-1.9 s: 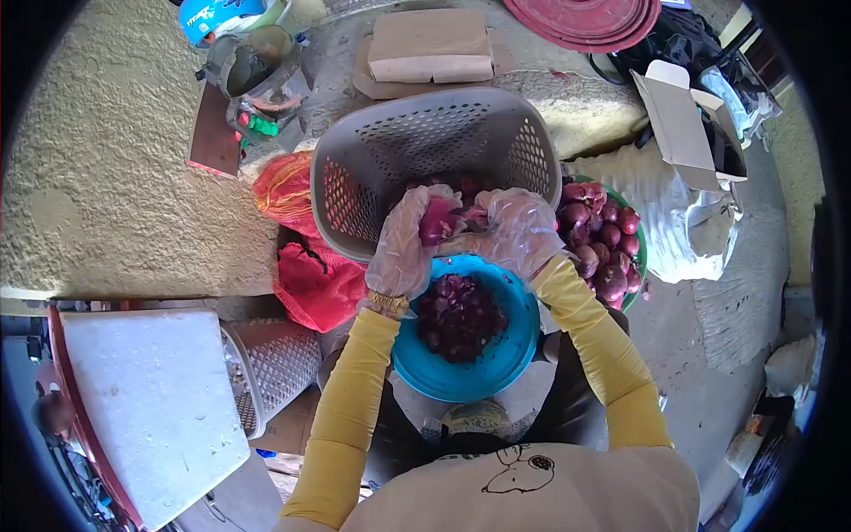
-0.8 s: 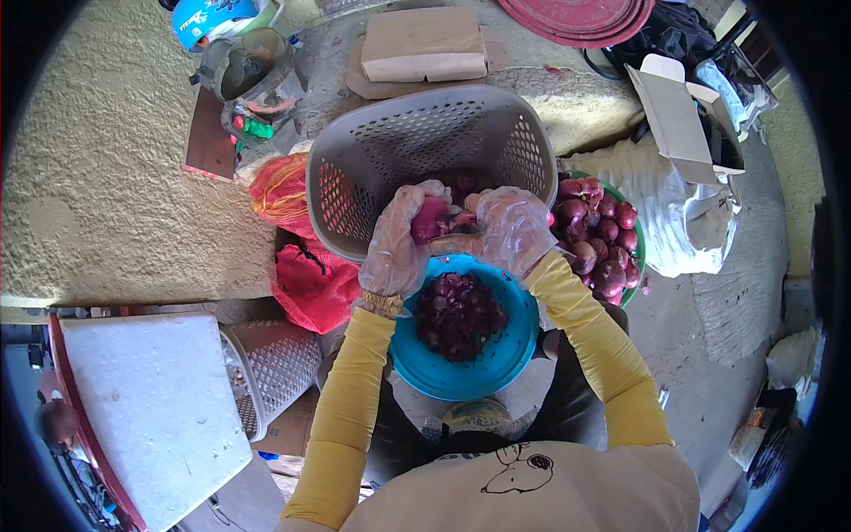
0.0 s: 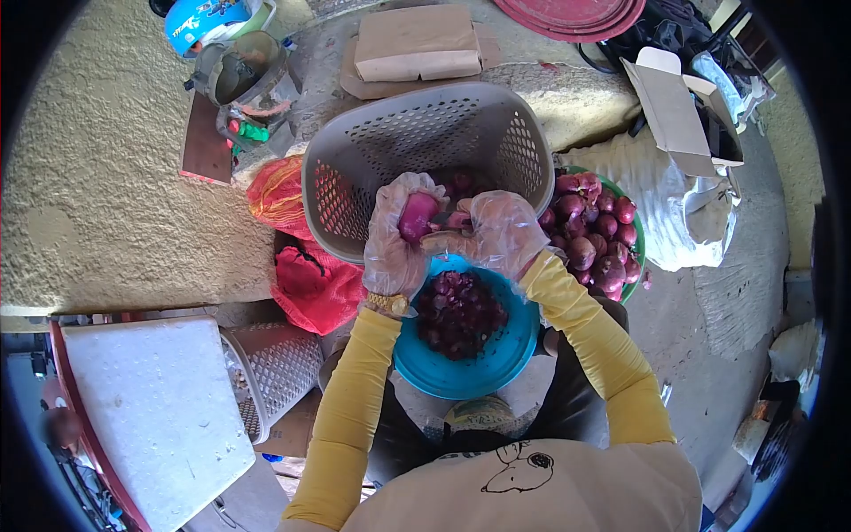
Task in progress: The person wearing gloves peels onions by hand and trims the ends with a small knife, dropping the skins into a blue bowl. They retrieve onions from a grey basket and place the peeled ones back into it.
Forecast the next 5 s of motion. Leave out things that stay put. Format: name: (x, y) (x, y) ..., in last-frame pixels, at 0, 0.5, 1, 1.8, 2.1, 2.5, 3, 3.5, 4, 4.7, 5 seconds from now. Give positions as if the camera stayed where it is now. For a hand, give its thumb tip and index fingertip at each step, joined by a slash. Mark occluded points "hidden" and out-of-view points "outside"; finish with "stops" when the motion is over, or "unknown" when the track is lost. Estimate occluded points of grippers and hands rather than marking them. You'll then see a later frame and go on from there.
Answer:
small red utility knife: (464, 219) (465, 221) (465, 236) (465, 226) (466, 233) (463, 230) (463, 233) (464, 241) (462, 227) (466, 220) (465, 219)
left hand: (397, 192)/(414, 184) (402, 194)/(420, 186) (390, 188)/(405, 184) (413, 195)/(428, 190) (412, 195)/(429, 192) (434, 219)/(435, 198) (440, 238)/(435, 196) (413, 195)/(432, 206) (386, 185)/(419, 190) (415, 197)/(438, 193) (420, 199)/(433, 191)
right hand: (431, 252)/(465, 224) (434, 248)/(476, 235) (440, 272)/(466, 241) (442, 252)/(468, 227) (443, 259)/(466, 242) (440, 262)/(470, 226) (438, 262)/(465, 237) (441, 275)/(462, 244) (434, 264)/(457, 217) (444, 242)/(468, 210) (443, 253)/(467, 210)

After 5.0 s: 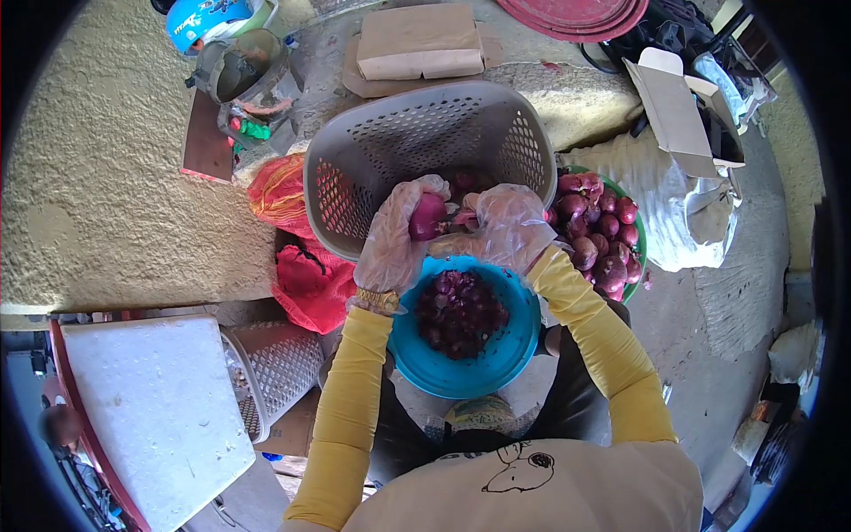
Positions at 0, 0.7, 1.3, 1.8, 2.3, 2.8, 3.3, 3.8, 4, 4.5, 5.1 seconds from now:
small red utility knife: (468, 218) (469, 219) (468, 223) (467, 224) (467, 223) (459, 256) (470, 217) (474, 220) (470, 226) stops
left hand: (424, 197)/(436, 190) (415, 191)/(442, 192) (451, 222)/(448, 200) (407, 186)/(436, 190) (408, 189)/(439, 192) (385, 181)/(417, 182) (412, 191)/(433, 188) (402, 183)/(439, 200) (408, 186)/(446, 208) (438, 225)/(448, 217) (437, 224)/(446, 201)
right hand: (446, 252)/(469, 209) (443, 251)/(476, 215) (445, 253)/(474, 219) (440, 255)/(473, 221) (440, 238)/(462, 240) (444, 291)/(458, 253) (447, 249)/(481, 211) (455, 252)/(480, 211) (454, 259)/(471, 215) (446, 269)/(462, 219) (440, 269)/(442, 200)

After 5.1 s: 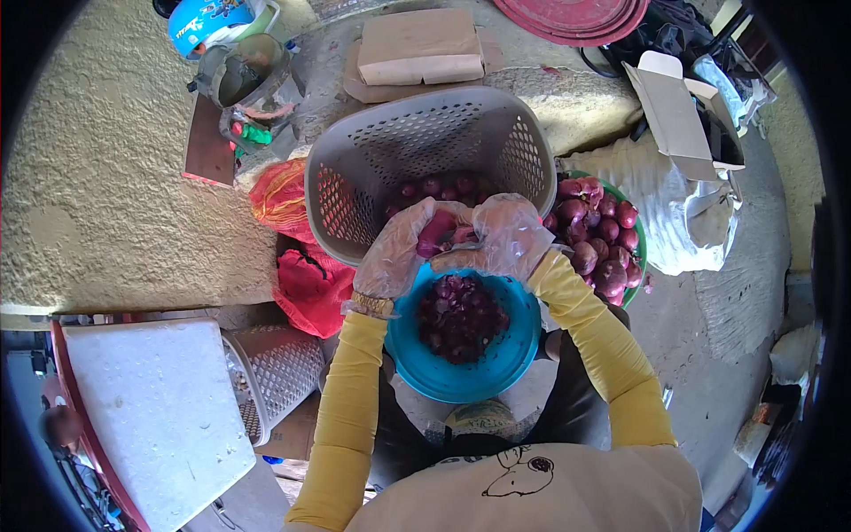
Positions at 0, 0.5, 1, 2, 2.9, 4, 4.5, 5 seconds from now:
peeled purple onion: (436, 233) (436, 222) (435, 225) (429, 222) (430, 219) (422, 208) (406, 201) (403, 198)
small red utility knife: (467, 234) (470, 227) (472, 233) (471, 230) (470, 225) (466, 255) (462, 207) (447, 206)
left hand: (437, 230)/(446, 206) (420, 198)/(454, 199) (417, 201)/(451, 198) (409, 197)/(444, 196) (406, 200)/(439, 187) (400, 190)/(424, 178) (382, 191)/(397, 169) (384, 196)/(393, 163)
right hand: (440, 275)/(443, 206) (439, 260)/(455, 213) (446, 250)/(462, 240) (443, 266)/(475, 229) (442, 247)/(459, 233) (450, 290)/(475, 249) (461, 223)/(454, 201) (436, 214)/(426, 182)

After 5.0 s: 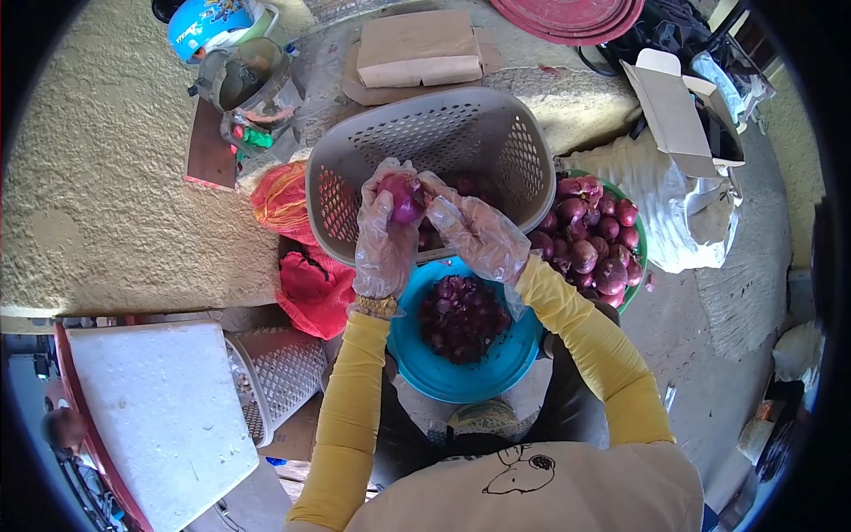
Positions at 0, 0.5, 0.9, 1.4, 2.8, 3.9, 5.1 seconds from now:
left hand: (382, 196)/(391, 165) (382, 197)/(388, 166) (385, 198)/(388, 167) (384, 194)/(393, 167) (369, 182)/(415, 189) (390, 194)/(417, 179) (389, 193)/(427, 185)
right hand: (435, 214)/(424, 183) (434, 216)/(427, 190) (433, 213)/(423, 194) (434, 212)/(425, 188) (435, 223)/(422, 190) (443, 215)/(435, 185) (451, 222)/(436, 192)

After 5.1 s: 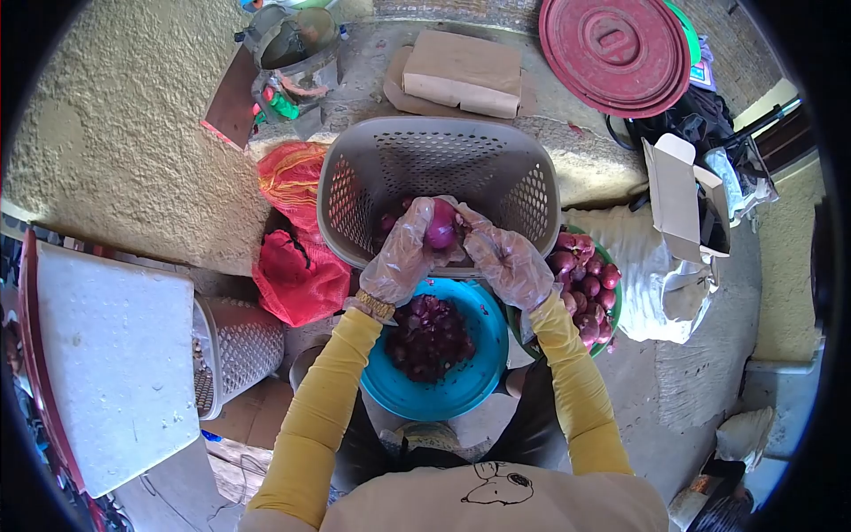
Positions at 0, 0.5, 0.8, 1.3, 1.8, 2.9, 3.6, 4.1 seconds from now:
peeled purple onion: (437, 223) (436, 221) (435, 220) (430, 219) (437, 222) (416, 214) (433, 236) (436, 243)
small red utility knife: (472, 233) (472, 235) (474, 235) (482, 257) (497, 242) (470, 345) (496, 255) (507, 242)
left hand: (423, 203)/(454, 206) (429, 206)/(444, 203) (430, 209)/(440, 204) (428, 205)/(438, 192) (441, 219)/(444, 196) (422, 225)/(420, 188) (446, 249)/(439, 211) (440, 244)/(450, 217)
right hand: (470, 246)/(461, 214) (466, 250)/(461, 208) (469, 240)/(462, 215) (482, 230)/(457, 221) (463, 241)/(462, 229) (472, 319)/(454, 308) (465, 244)/(468, 229) (477, 234)/(473, 231)

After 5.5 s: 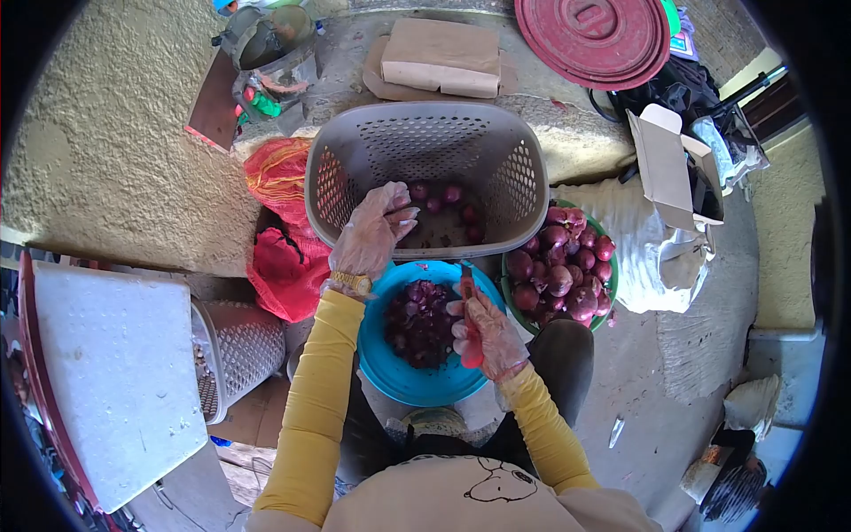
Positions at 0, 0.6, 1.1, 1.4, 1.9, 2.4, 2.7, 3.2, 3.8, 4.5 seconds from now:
small red utility knife: (469, 317) (631, 244) (624, 243) (598, 210) (508, 221) (491, 277) (478, 325) (475, 330) (484, 345) (470, 380)
unpeeled red onion: hidden hidden hidden (579, 234) (443, 219) (421, 253) (415, 332) (433, 353) (438, 367) (435, 360)
left hand: (383, 189)/(400, 191) (400, 192)/(416, 192) (398, 195)/(415, 193) (445, 220)/(455, 209) (435, 215)/(447, 193) (442, 277)/(418, 220) (430, 353)/(408, 299) (452, 381)/(426, 317) (451, 384)/(429, 340) (452, 377)/(423, 330)
right hand: (476, 295)/(458, 288) (607, 244)/(621, 242) (597, 237)/(612, 240) (565, 218)/(580, 191) (476, 226)/(483, 201) (489, 302)/(481, 280) (463, 349)/(459, 330) (454, 349)/(450, 342) (476, 371)/(478, 343) (473, 408)/(487, 373)

